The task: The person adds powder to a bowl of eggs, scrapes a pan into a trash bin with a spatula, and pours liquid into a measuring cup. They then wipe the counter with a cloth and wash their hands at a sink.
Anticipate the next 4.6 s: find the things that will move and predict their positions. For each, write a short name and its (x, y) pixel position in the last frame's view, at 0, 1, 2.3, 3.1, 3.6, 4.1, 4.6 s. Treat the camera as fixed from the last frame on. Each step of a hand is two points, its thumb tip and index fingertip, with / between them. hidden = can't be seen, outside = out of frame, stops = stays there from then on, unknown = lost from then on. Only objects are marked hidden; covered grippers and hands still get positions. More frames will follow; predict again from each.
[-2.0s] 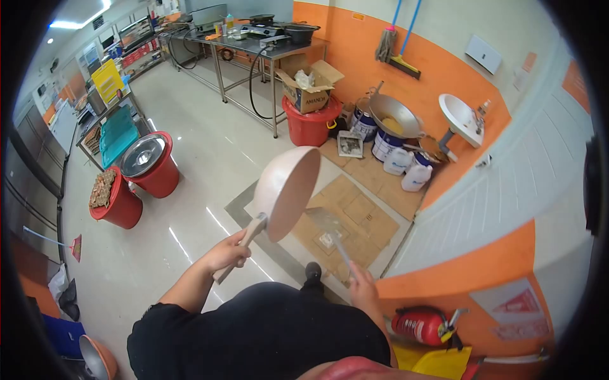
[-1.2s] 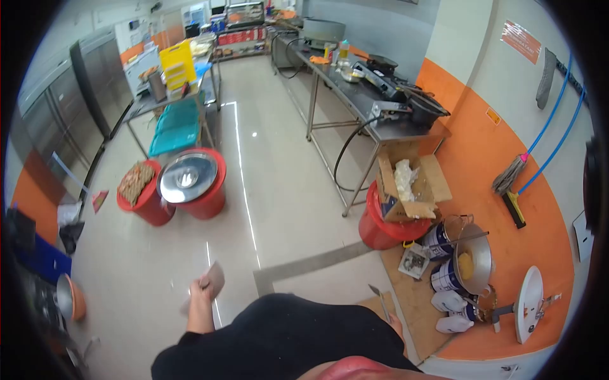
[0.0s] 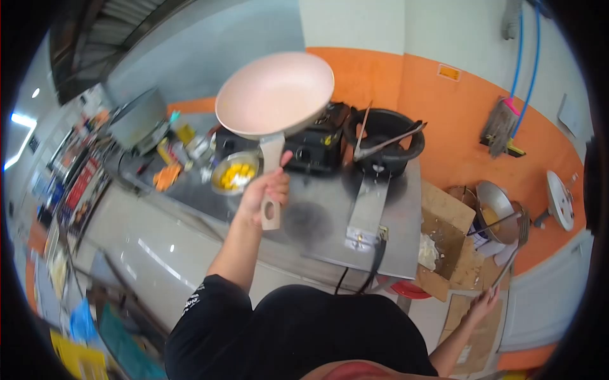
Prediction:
pale pink frying pan: (275, 98) (314, 98) stops
grey slotted spatula: (505, 268) (296, 171) (262, 121) stops
steel bowl of egg yolks: (236, 174) (236, 174) (222, 166) stops
clear conical measuring cup: hidden (180, 138) (182, 154) (124, 173) (135, 143) (139, 130) (148, 125)
oil squeeze bottle with teal cap: (182, 128) (182, 128) (182, 128) (182, 132) (160, 112) (140, 106) (140, 101)
left hand: (276, 168)/(288, 152) (270, 140)/(282, 146) (186, 160)/(180, 156) (133, 183)/(134, 181) (135, 151)/(140, 145) (134, 137)/(139, 128) (142, 132)/(145, 126)
right hand: (491, 286)/(498, 281) (320, 215)/(321, 202) (178, 161)/(177, 158) (178, 133)/(189, 123) (161, 118)/(164, 102) (148, 106)/(136, 100) (146, 98)/(138, 98)

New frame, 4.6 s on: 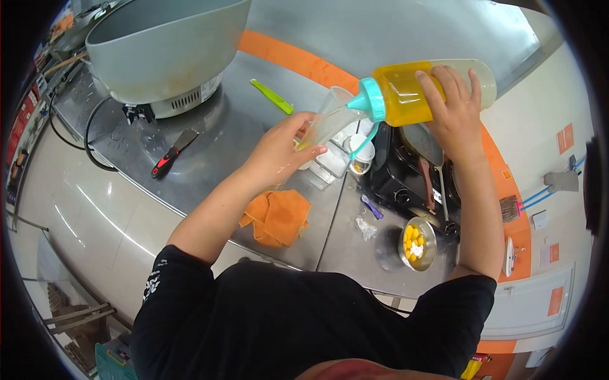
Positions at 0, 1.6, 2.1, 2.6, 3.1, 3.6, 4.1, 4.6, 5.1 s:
clear conical measuring cup: (325, 122) (332, 103) (339, 109) (345, 115) (354, 117) (354, 143) (345, 172) (377, 241) (391, 243)
oil squeeze bottle with teal cap: (423, 93) (405, 80) (420, 90) (434, 101) (440, 116) (389, 175) (377, 183) stops
left hand: (324, 147)/(315, 119) (321, 116)/(347, 98) unknown
right hand: (433, 99)/(419, 71) (469, 55)/(463, 39) unknown

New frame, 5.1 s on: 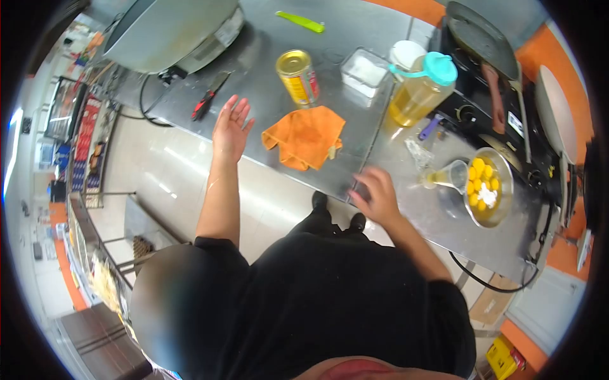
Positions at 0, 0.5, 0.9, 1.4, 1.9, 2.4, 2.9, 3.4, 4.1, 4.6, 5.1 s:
orange cloth: (304, 137) (205, 152) (192, 130) (191, 95) (169, 149) (180, 132) (210, 107) (210, 162) (189, 159) (252, 129) (254, 130)
left hand: (226, 102)/(236, 94) (245, 104)/(243, 97) (231, 135)/(237, 122) (206, 108)/(208, 95) (187, 67)/(188, 62) (205, 113)/(208, 106) (190, 156)/(192, 137) (150, 111)/(157, 94) (261, 146)/(271, 137) (227, 128)/(252, 122) (266, 121)/(268, 102)
right hand: (353, 190)/(361, 169) (200, 171)/(193, 156) (180, 128)/(187, 126) (184, 103)/(190, 98) (173, 135)/(174, 131) (175, 122)/(177, 113) (216, 118)/(219, 103) (214, 164)/(213, 149) (177, 181)/(178, 167) (232, 132)/(241, 127) (318, 206)/(325, 191)

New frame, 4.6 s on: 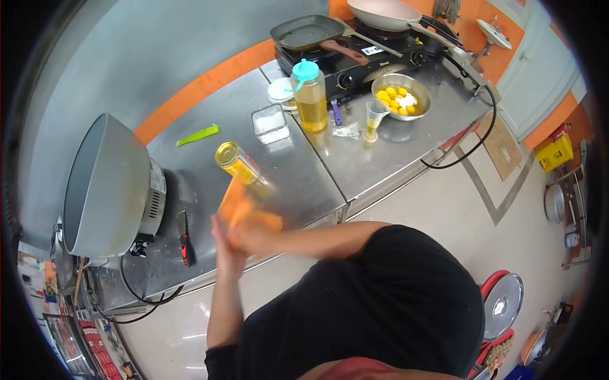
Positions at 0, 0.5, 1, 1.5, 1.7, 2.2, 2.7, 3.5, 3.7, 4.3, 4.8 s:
orange cloth: (243, 209) (243, 217) (397, 260) hidden hidden hidden hidden hidden hidden hidden hidden
left hand: (225, 224)/(237, 211) (243, 210)/(232, 197) (478, 184)/(473, 183) (448, 175)/(442, 174) (498, 162)/(494, 160) (554, 224)/(552, 225) (549, 190)/(546, 188) (573, 214)/(572, 213) (572, 207)/(571, 206) unknown
right hand: (230, 227)/(232, 223) (331, 213)/(325, 202) (504, 236)/(501, 232) (546, 264)/(544, 266) (513, 298)/(509, 303) (527, 296)/(525, 299) (561, 273)/(560, 275) unknown

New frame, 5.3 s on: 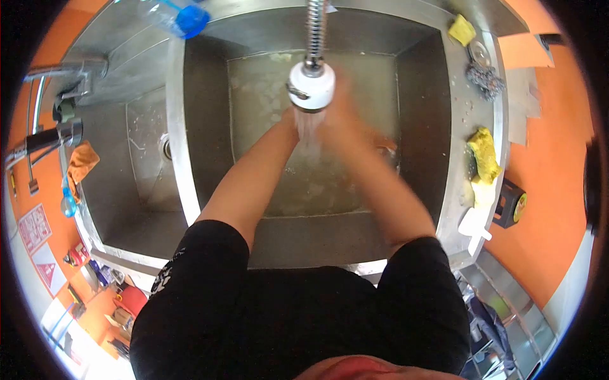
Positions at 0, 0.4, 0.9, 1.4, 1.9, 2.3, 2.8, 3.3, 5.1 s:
left hand: (325, 106)/(329, 101) (319, 130)/(321, 123) (317, 136)/(319, 130) (326, 132)/(324, 126) (328, 110)/(324, 109) (314, 136)/(315, 135) (307, 172)/(298, 162) (283, 206)/(278, 181) (410, 260)/(409, 252)
right hand: (303, 97)/(314, 70) (281, 160)/(277, 146) (292, 156)/(286, 146) (290, 162)/(280, 148) (311, 132)/(309, 118) (310, 145)/(305, 140) (369, 25)/(368, 21) outside (363, 353)/(361, 349)

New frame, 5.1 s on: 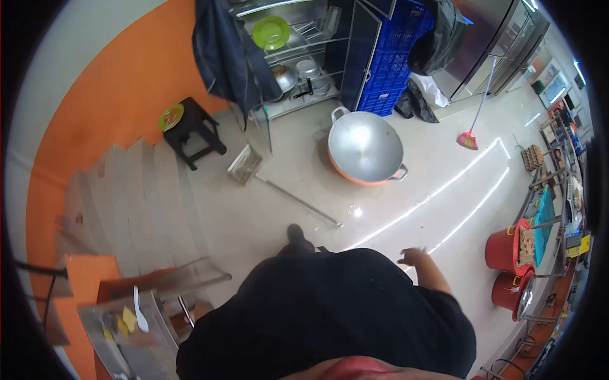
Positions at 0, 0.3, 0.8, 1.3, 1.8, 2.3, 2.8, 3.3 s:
metal balloon whisk: hidden hidden outside outside (321, 1) (197, 122) outside outside
left hand: (220, 294)/(218, 295) (235, 178)/(236, 180) (231, 176)/(230, 177) (221, 157)/(221, 164) (250, 232)/(250, 240) outside (396, 363)/(400, 370) (461, 375)/(469, 374)
right hand: (402, 244)/(401, 242) (365, 189)/(370, 197) (334, 1)/(336, 1) outside (299, 25)/(303, 24) (183, 208)/(180, 205) outside outside

